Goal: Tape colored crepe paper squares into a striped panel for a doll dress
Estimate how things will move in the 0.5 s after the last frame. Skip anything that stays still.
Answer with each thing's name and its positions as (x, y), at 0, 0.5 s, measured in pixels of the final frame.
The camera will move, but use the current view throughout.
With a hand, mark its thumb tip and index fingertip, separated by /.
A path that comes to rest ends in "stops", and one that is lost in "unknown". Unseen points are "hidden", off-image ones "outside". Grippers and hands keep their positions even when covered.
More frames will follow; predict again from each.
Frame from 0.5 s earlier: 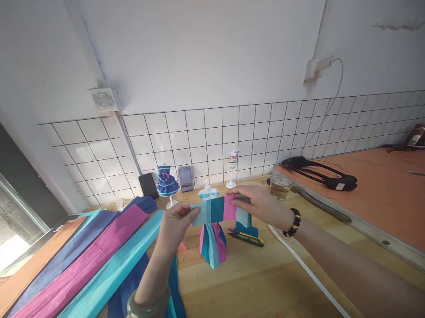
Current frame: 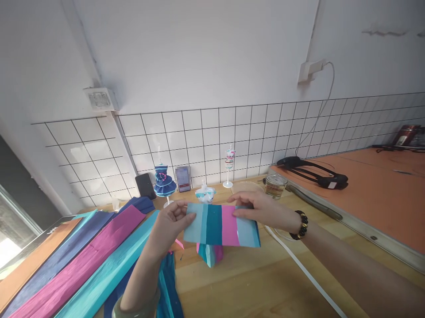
striped crepe paper panel: (222, 226) (244, 296)
left hand: (198, 215)/(194, 208) (205, 271)/(208, 260)
right hand: (235, 213)/(228, 206) (252, 271)/(244, 268)

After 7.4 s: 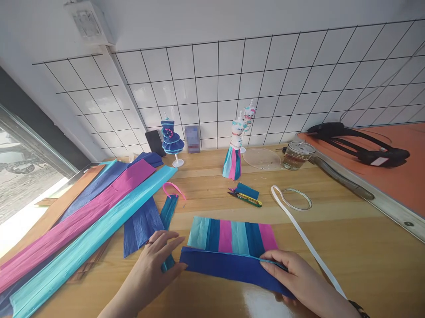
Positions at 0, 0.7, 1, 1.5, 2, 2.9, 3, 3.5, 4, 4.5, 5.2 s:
dark blue paper strip with turquoise edge: (236, 269) (236, 278) (234, 293) (248, 262) (228, 275) (233, 265) (233, 264) (233, 265) (234, 264) (232, 270) (234, 263)
left hand: (181, 260)/(185, 240) (201, 269)/(198, 270) (232, 275)/(227, 267) (249, 305)/(250, 304) (194, 281)/(202, 279) (193, 250)/(184, 254) (193, 250)/(183, 254) (195, 250)/(182, 255) (193, 248)/(180, 255) (194, 253)/(180, 257) (196, 247)/(182, 253)
right hand: (259, 260)/(259, 273) (280, 307)/(256, 272) (250, 300)/(248, 298) (264, 240)/(263, 232) (273, 276)/(264, 259) (283, 264)/(277, 263) (283, 262)/(278, 261) (286, 262)/(282, 251) (289, 269)/(287, 276) (291, 277)/(283, 277) (288, 269)/(280, 264)

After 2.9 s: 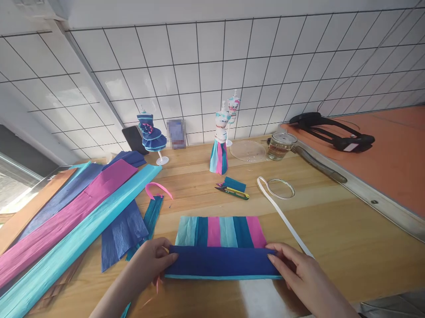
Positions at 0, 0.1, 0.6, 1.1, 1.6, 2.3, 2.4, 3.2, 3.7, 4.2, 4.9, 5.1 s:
right hand: (270, 255)/(265, 255) (270, 254)/(265, 252) (273, 253)/(269, 242) (276, 261)/(274, 267) (278, 268)/(270, 269) (275, 260)/(267, 255) (275, 259)/(267, 255) (276, 259)/(262, 254) (277, 262)/(259, 253) stops

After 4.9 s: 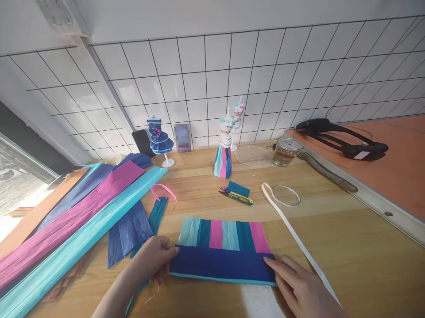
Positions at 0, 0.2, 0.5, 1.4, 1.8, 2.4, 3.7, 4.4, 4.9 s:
striped crepe paper panel: (223, 235) (223, 235) (223, 235) (223, 234) (223, 233) (222, 220) (226, 227) (227, 226) (228, 216)
dark blue paper strip with turquoise edge: (223, 265) (223, 265) (223, 265) (224, 261) (224, 261) (226, 246) (231, 252) (232, 252) (232, 241)
left hand: (184, 249)/(170, 259) (183, 249)/(169, 259) (182, 250)/(169, 259) (180, 246)/(178, 247) (182, 244)/(175, 252) (183, 234)/(177, 229) (187, 239)/(182, 234) (188, 237)/(184, 243) (191, 226)/(184, 234)
right hand: (281, 272)/(263, 262) (280, 272)/(263, 261) (279, 273)/(263, 262) (264, 247)/(269, 256) (265, 250)/(270, 260) (265, 231)/(270, 236) (265, 237)/(259, 228) (267, 239)/(261, 229) (267, 228)/(260, 218)

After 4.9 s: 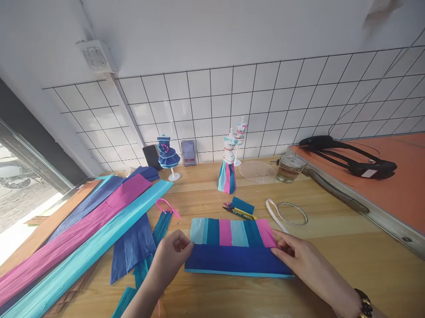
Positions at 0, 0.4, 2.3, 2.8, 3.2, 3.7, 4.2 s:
striped crepe paper panel: (232, 233) (231, 210) (239, 151) (231, 201) (229, 243) stops
dark blue paper strip with turquoise edge: (236, 261) (233, 232) (238, 167) (235, 220) (232, 268) (235, 272) (236, 274)
left hand: (195, 242)/(188, 251) (192, 220)/(187, 214) unknown
right hand: (273, 248)/(266, 237) (268, 220)/(271, 226) (266, 158)/(267, 160) (266, 208)/(270, 212) (268, 255)/(274, 260) (270, 256)/(274, 261) (272, 256)/(275, 261)

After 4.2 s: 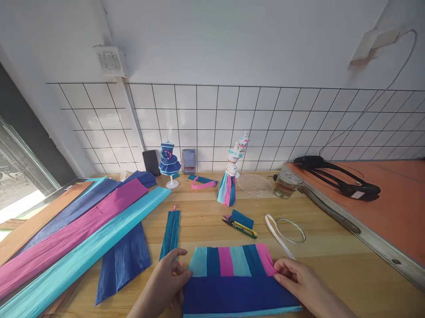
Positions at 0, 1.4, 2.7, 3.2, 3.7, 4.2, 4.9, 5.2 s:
dark blue paper strip with turquoise edge: (238, 295) (238, 297) (248, 314) (245, 306) (230, 313) outside (240, 316) (239, 316)
left hand: (194, 270)/(187, 255) (194, 284)/(192, 284) (191, 290)/(192, 299) (189, 291)/(193, 298) (187, 289)/(189, 296) (182, 291)/(183, 294) (181, 260)/(183, 256) (182, 261)/(185, 254)
right hand: (274, 275)/(277, 281) (277, 280)/(275, 281) (278, 258)/(271, 259) (272, 254)/(266, 255) outside/(246, 316) outside (264, 317)/(248, 313) (250, 300)/(246, 298)

